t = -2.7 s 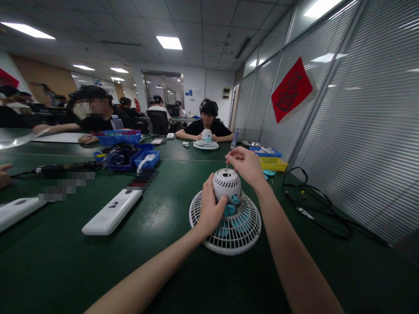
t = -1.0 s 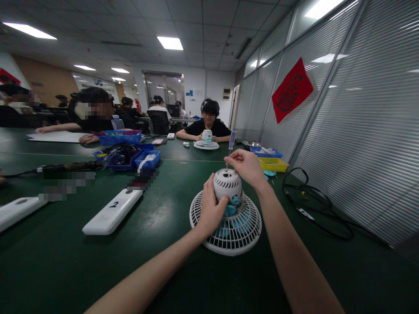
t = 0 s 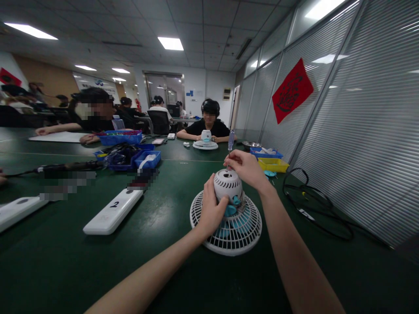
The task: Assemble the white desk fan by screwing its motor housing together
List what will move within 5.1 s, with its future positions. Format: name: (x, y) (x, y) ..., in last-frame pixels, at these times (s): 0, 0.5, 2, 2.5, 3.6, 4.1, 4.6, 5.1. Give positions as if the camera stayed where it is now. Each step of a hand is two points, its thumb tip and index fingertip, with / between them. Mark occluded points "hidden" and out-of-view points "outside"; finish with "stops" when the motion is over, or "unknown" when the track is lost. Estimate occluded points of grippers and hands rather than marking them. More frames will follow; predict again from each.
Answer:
purple-handled screwdriver: (230, 147) (230, 148) (245, 139) (255, 154) (241, 167) (238, 168) (249, 162) (253, 161)
round teal cap: (230, 210) (230, 210) (230, 210) (227, 205) (226, 173) stops
left hand: (225, 196)/(218, 175) (225, 197)/(216, 175) (226, 193)/(224, 198) (222, 203)/(222, 208) (211, 177)/(219, 171) (211, 182)/(218, 175) stops
right hand: (226, 160)/(225, 163) (226, 161)/(225, 165) (242, 149)/(242, 155) (244, 150)/(238, 151) (233, 171)/(231, 171) (232, 174)/(230, 173) (234, 163)/(244, 166) (236, 155)/(249, 165)

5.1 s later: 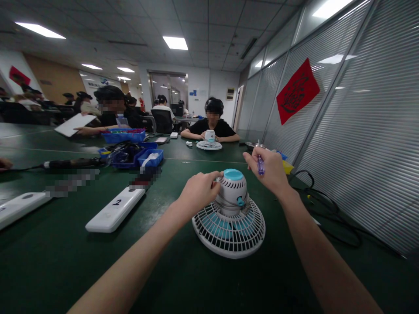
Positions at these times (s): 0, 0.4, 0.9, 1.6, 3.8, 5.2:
purple-handled screwdriver: (260, 162) (256, 246) (229, 199) (236, 197) (256, 185) (258, 181)
white desk fan with teal knob: (229, 214) (227, 213) (229, 176) (218, 138) stops
white desk fan with pale blue blades: (209, 141) (209, 141) (209, 141) (209, 141) (224, 191) (227, 223)
left hand: (216, 183)/(222, 175) (211, 178)/(222, 175) (196, 171)/(203, 173) (199, 195)/(199, 192) unknown
right hand: (242, 155)/(256, 166) (239, 235)/(241, 240) (229, 198)/(224, 194) (237, 197)/(232, 197) (253, 179)/(247, 189) (248, 176)/(245, 181)

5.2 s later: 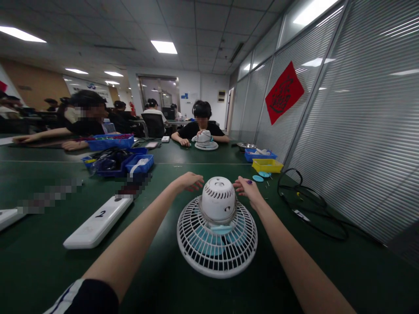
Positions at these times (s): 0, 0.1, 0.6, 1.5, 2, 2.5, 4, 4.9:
purple-handled screwdriver: (247, 181) (244, 181) (237, 180) (239, 179) (239, 182) (243, 179) (238, 151) (234, 153)
small white plastic part: hidden hidden (222, 173) (213, 174) (199, 170) (195, 155) stops
left hand: (204, 178)/(204, 178) (209, 177)/(208, 180) (224, 177)/(221, 180) (218, 180)/(213, 182) (197, 167)/(196, 168) (200, 171)/(204, 170) (214, 194)/(210, 182) (218, 202)/(208, 185)
right hand: (238, 177)/(235, 183) (234, 178)/(231, 184) (222, 180)/(224, 184) (234, 178)/(236, 179) (229, 180)/(228, 179) (234, 176)/(230, 175) (227, 159)/(228, 168) (223, 163)/(223, 171)

